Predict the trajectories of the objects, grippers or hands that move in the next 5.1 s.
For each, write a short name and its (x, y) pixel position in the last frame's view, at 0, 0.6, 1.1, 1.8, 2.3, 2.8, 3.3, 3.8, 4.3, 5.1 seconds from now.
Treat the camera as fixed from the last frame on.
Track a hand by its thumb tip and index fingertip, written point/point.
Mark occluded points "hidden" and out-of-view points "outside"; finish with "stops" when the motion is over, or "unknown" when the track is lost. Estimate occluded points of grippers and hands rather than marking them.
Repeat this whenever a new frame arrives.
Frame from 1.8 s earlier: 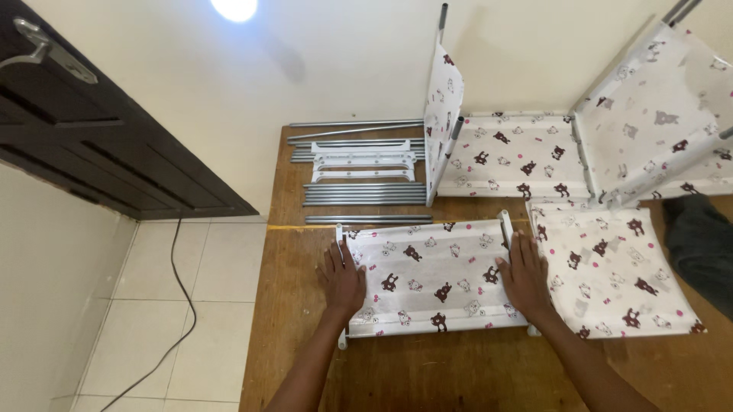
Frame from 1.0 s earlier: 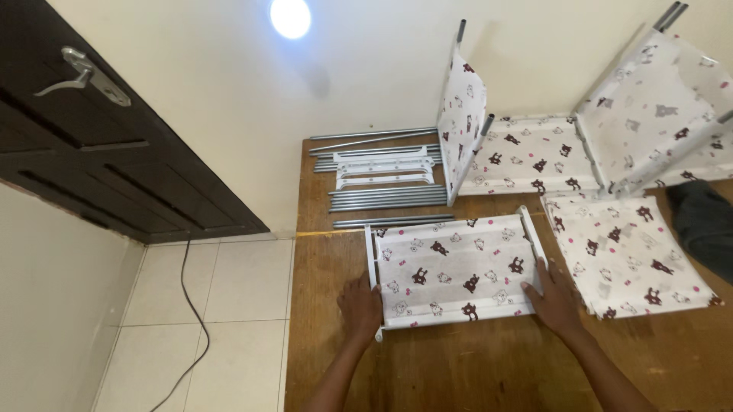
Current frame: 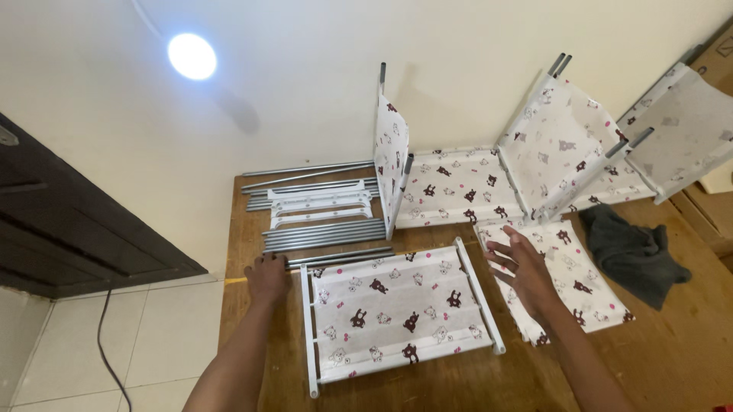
grey metal rod: (338, 256) (324, 236) (455, 275) (533, 217) (517, 208) (511, 196) (488, 192) (481, 188) (481, 189) (473, 181)
grey metal rod: (340, 262) (340, 262) (340, 262) (340, 262) (340, 262) (340, 262) (340, 262) (340, 262) (340, 262) (321, 247)
left hand: (281, 277)/(284, 265) (272, 250)/(275, 244) (373, 295)/(373, 285) (370, 323)/(348, 278) (370, 318)/(348, 276) (370, 319)/(348, 276) (370, 321)/(347, 277) (370, 320)/(347, 276) (371, 319)/(348, 277) (311, 308)/(311, 290)
right hand: (516, 238)/(504, 228) (471, 249)/(463, 249) (437, 263)/(421, 268) (499, 218)/(499, 223) (488, 211)/(489, 216) (481, 203)/(483, 209) (465, 207)/(469, 209) (463, 202)/(466, 198) (466, 206)/(468, 207) (357, 245)/(358, 244)

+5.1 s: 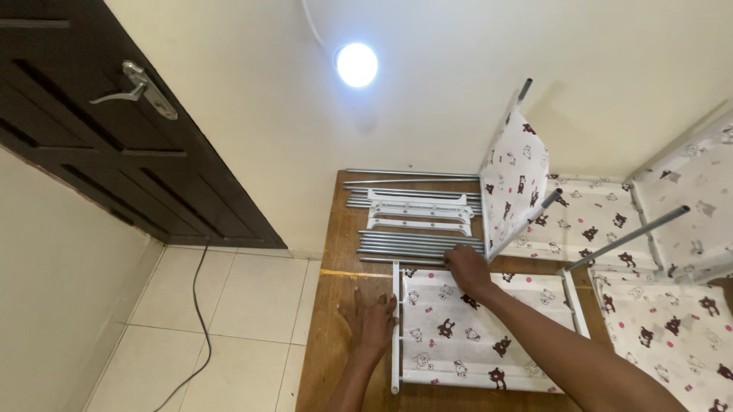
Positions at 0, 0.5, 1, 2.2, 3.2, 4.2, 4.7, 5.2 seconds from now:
grey metal rod: (417, 261) (409, 231) (452, 239) (405, 220) (409, 226) stops
grey metal rod: hidden hidden hidden hidden hidden (424, 234) (420, 236) (396, 208)
left hand: (394, 320)/(395, 300) (390, 306)/(397, 289) (432, 262)/(438, 257) (394, 327)/(398, 314) (382, 307)/(380, 285) (358, 237)/(363, 233) (354, 242)/(356, 232) (333, 205)/(330, 206)
right hand: (447, 264)/(448, 263) (450, 245)/(453, 243) (432, 285)/(431, 279) (395, 245)/(396, 243) (411, 264)/(413, 251) (479, 287)/(475, 277) (485, 302)/(481, 298) (536, 313)/(522, 310)

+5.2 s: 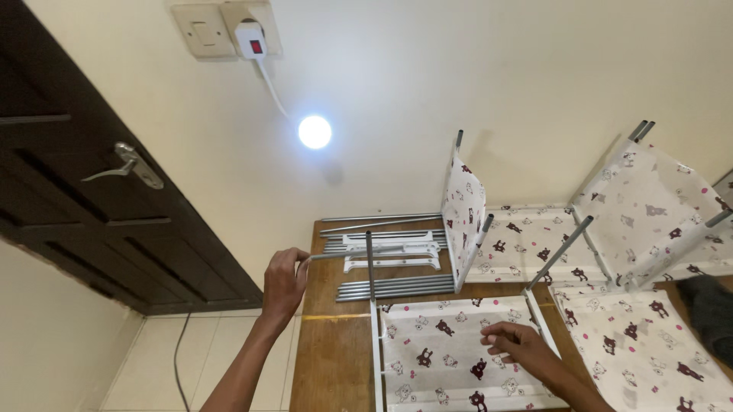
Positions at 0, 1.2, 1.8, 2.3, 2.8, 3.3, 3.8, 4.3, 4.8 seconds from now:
grey metal rod: (356, 253) (424, 366) (420, 393) (406, 391) (398, 383) outside stops
grey metal rod: hidden hidden hidden hidden hidden (410, 281) (410, 281) (399, 288) (395, 267)
left hand: (307, 258)/(305, 259) outside/(378, 411) outside outside outside/(381, 411) (379, 319)/(379, 310) (362, 273)/(357, 244) (352, 244)/(340, 224) (351, 247)/(340, 229)
right hand: (494, 334)/(484, 333) (397, 391)/(401, 395) outside outside/(387, 411) outside/(381, 407) (422, 334)/(423, 305) (435, 273)/(431, 271) (423, 284)/(416, 282) (420, 270)/(421, 267)

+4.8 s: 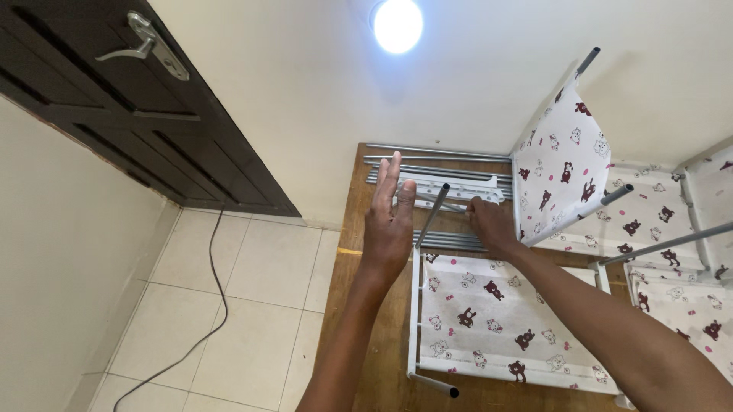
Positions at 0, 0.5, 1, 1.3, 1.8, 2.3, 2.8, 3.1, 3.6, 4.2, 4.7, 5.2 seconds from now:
grey metal rod: (441, 204) (573, 175) outside outside outside outside outside outside outside outside stops
bear-print fabric sheet: (687, 320) (687, 320) (687, 320) (687, 320) (687, 320) (687, 320) (687, 320) (687, 320) (687, 320) (707, 352) outside outside
left hand: (411, 179)/(396, 152) (564, 251)/(567, 196) outside outside outside/(613, 391) (554, 398)/(579, 383) outside outside outside outside/(682, 373) outside outside/(674, 252)
right hand: (470, 213)/(472, 209) (560, 237)/(546, 225) outside outside outside outside outside outside outside outside outside outside

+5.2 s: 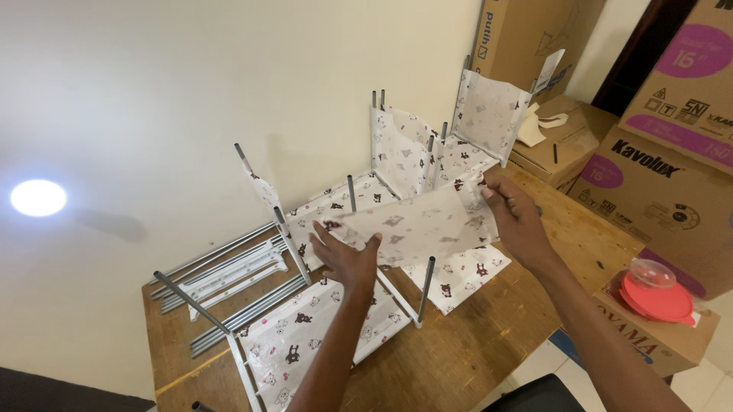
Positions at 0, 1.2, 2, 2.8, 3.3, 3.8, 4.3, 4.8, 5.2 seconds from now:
bear-print fabric sheet: (407, 229) (80, 259) outside outside outside outside outside outside outside
left hand: (377, 240)/(314, 226) (38, 309)/(70, 301) outside outside/(16, 388) (41, 358)/(54, 338) (115, 378)/(110, 345) outside/(160, 399) outside/(161, 400) outside/(164, 400)
right hand: (485, 192)/(481, 192) (262, 231)/(262, 215) (126, 263)/(134, 258) (148, 269)/(156, 261) (129, 333)/(127, 321) (129, 398)/(138, 364) (151, 391)/(151, 369) (151, 394)/(154, 369) (150, 400)/(158, 370)

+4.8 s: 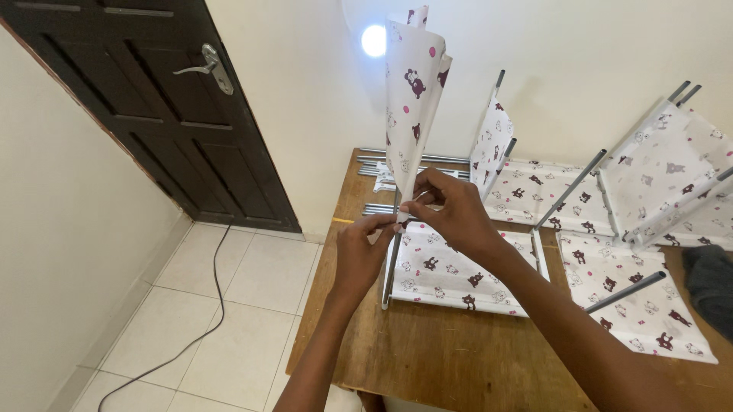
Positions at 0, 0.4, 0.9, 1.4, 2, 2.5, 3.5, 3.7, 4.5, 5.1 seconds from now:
bear-print fabric sheet: (412, 109) (410, 113) (403, 135) (398, 141) (399, 165) (405, 170) (392, 192) (393, 195) (416, 228) (416, 228)
left hand: (397, 226)/(395, 218) (397, 229)/(398, 219) (399, 237)/(387, 222) (390, 228)/(383, 219) (397, 228)/(387, 226) (403, 221)/(394, 217) (394, 236)/(385, 232) (402, 237)/(386, 224) (635, 172)/(633, 165) outside/(727, 207)
right hand: (405, 206)/(413, 193) (402, 210)/(412, 196) (424, 192)/(422, 191) (403, 152)/(405, 150) (403, 147)/(406, 147) (405, 135)/(406, 130) (401, 153)/(401, 149) (403, 154)/(403, 148) outside (704, 345)/(721, 354)

